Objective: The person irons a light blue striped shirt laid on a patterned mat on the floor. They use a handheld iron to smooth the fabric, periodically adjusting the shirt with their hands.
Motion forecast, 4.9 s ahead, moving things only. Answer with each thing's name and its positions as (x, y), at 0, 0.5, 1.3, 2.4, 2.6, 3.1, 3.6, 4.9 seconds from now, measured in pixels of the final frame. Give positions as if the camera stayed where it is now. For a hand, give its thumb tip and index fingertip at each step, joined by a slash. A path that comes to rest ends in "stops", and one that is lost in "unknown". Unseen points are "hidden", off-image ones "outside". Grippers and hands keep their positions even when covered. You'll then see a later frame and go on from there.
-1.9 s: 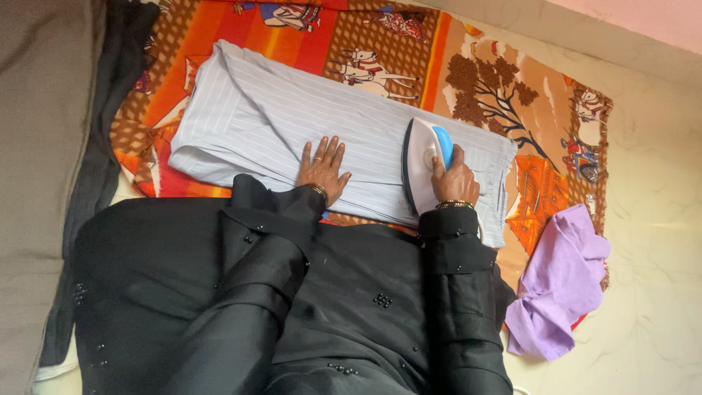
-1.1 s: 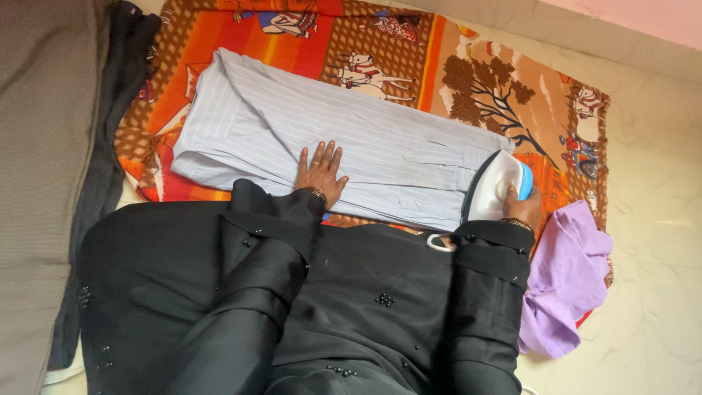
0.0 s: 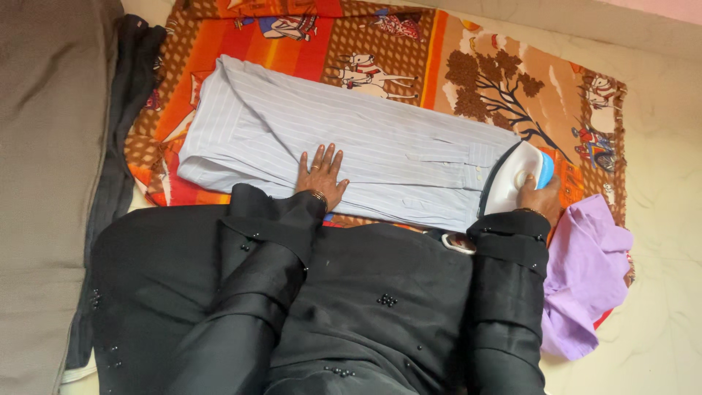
white and blue iron: (516, 180) (502, 172) (503, 175) (498, 170) (480, 167) (482, 168) (477, 157) (489, 164)
right hand: (530, 176)/(556, 176) (519, 166)/(542, 162) (518, 172)/(542, 170) (510, 165)/(534, 162) (491, 161)/(513, 154) (492, 166)/(512, 158) (486, 156)/(508, 147) (499, 164)/(521, 158)

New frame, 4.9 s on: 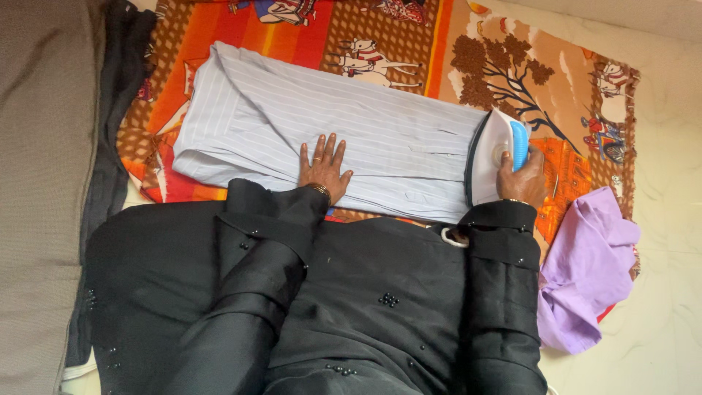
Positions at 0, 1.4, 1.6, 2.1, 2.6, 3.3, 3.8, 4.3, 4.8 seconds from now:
white and blue iron: (497, 155) (435, 160) (435, 160) (435, 160) (435, 160) (423, 155) (430, 152) stops
right hand: (507, 155)/(529, 148) (467, 161)/(470, 161) (472, 162)/(474, 168) (478, 165)/(479, 176) (459, 146)/(485, 134) (429, 152)/(448, 143) (433, 149)/(452, 136) stops

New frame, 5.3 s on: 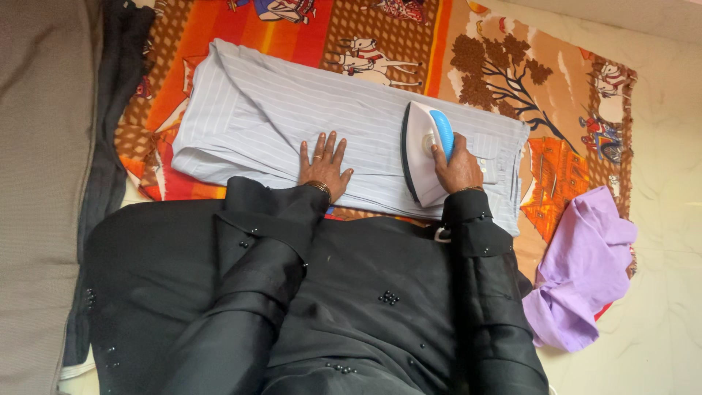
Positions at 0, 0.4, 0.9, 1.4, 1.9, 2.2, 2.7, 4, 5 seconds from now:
white and blue iron: (429, 153) (428, 152) (430, 154) (451, 158) (408, 145) (407, 148) (407, 148) (355, 128) (313, 148)
light blue striped shirt: (347, 133) (347, 133) (347, 133) (347, 133) (347, 133) (347, 133) (347, 133) (325, 149) (326, 125)
left hand: (350, 169)/(343, 139) (350, 170)/(343, 139) (350, 169)/(343, 140) (349, 169)/(342, 140) (350, 170)/(343, 140) (348, 174)/(343, 142) (349, 175)/(345, 143) (187, 126)/(185, 125) (191, 126)/(192, 129)
right hand: (434, 147)/(452, 136) (435, 147)/(453, 135) (437, 147)/(458, 134) (459, 151)/(482, 141) (416, 139)/(436, 128) (451, 131)/(449, 133) (453, 164)/(464, 160) (353, 130)/(374, 106) (320, 152)/(311, 117)

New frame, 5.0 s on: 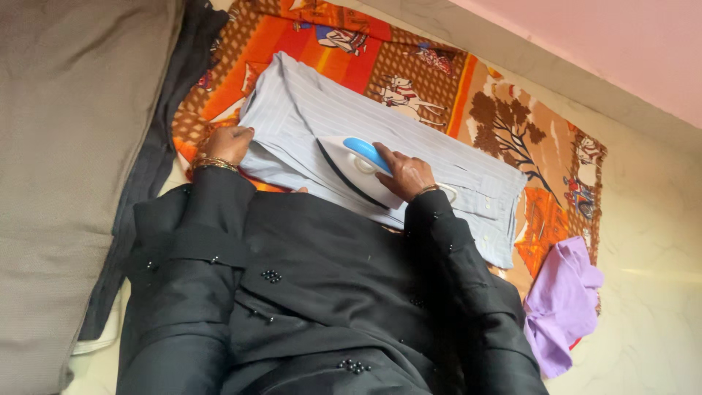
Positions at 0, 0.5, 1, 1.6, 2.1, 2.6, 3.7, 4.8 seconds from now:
white and blue iron: (362, 170) (465, 197) (516, 214) (537, 231) (549, 247) (550, 265) stops
light blue striped shirt: (375, 151) (377, 151) (377, 155) (382, 158) (382, 159) (382, 160) (382, 161) (385, 165)
right hand: (378, 174)/(377, 143) (475, 208)/(490, 184) (520, 221)/(543, 215) (537, 246)/(563, 241) (551, 247)/(580, 249) (484, 225)/(497, 227) (486, 233)/(508, 238) (485, 229)/(507, 236)

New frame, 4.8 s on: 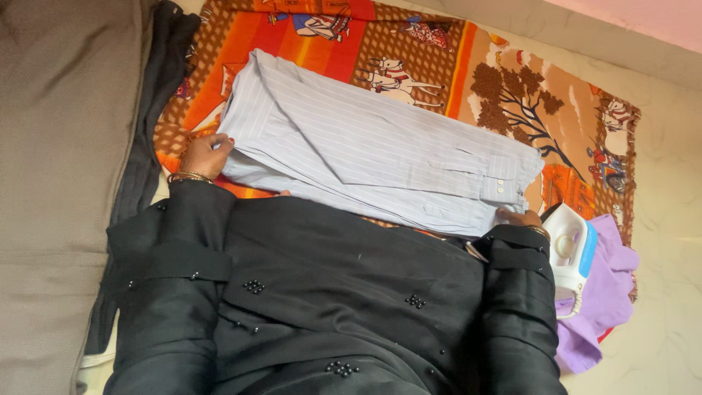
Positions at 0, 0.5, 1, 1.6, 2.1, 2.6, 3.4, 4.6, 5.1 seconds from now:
light blue striped shirt: (376, 151) (377, 153) (374, 153) (351, 144) (349, 145) (349, 148) (345, 148) (336, 146) (333, 147)
left hand: (232, 141)/(223, 138) (233, 143)/(225, 139) (231, 141)/(224, 140) (233, 144)/(227, 141) (232, 145)/(226, 142) (229, 146)/(223, 142) (398, 143)/(397, 134) (415, 111)/(412, 99) (406, 108)/(403, 105)
right hand: (496, 210)/(524, 216) (498, 212)/(526, 216) (510, 179)/(521, 169) (407, 182)/(414, 165) (489, 162)/(492, 163) (483, 153)/(485, 153) (450, 175)/(455, 153) (473, 136)/(468, 135) (473, 144)/(477, 134)

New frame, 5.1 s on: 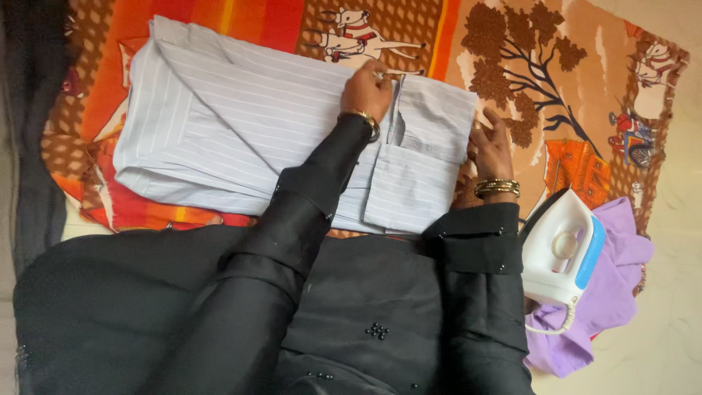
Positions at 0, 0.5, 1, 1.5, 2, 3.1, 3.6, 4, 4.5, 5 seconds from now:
white and blue iron: (560, 247) (560, 247) (560, 247) (560, 247) (560, 247) (545, 224) (511, 180) (504, 167) (469, 146) (432, 148)
left hand: (390, 78)/(386, 72) (409, 131)/(396, 131) (407, 138)/(396, 137) (407, 134)/(397, 136) (410, 158)/(403, 131) (402, 138)/(386, 137) (393, 131)/(386, 134) (393, 131)/(384, 134) (392, 137)/(387, 139) (391, 192)/(369, 190)
right hand: (474, 127)/(481, 111) (463, 170)/(466, 166) (439, 173)/(444, 164) (443, 182)/(448, 174) (453, 170)/(457, 169) (557, 228)/(585, 240) (528, 179)/(555, 184) (521, 170)/(546, 168) (484, 138)/(510, 124) (439, 140)/(468, 113)

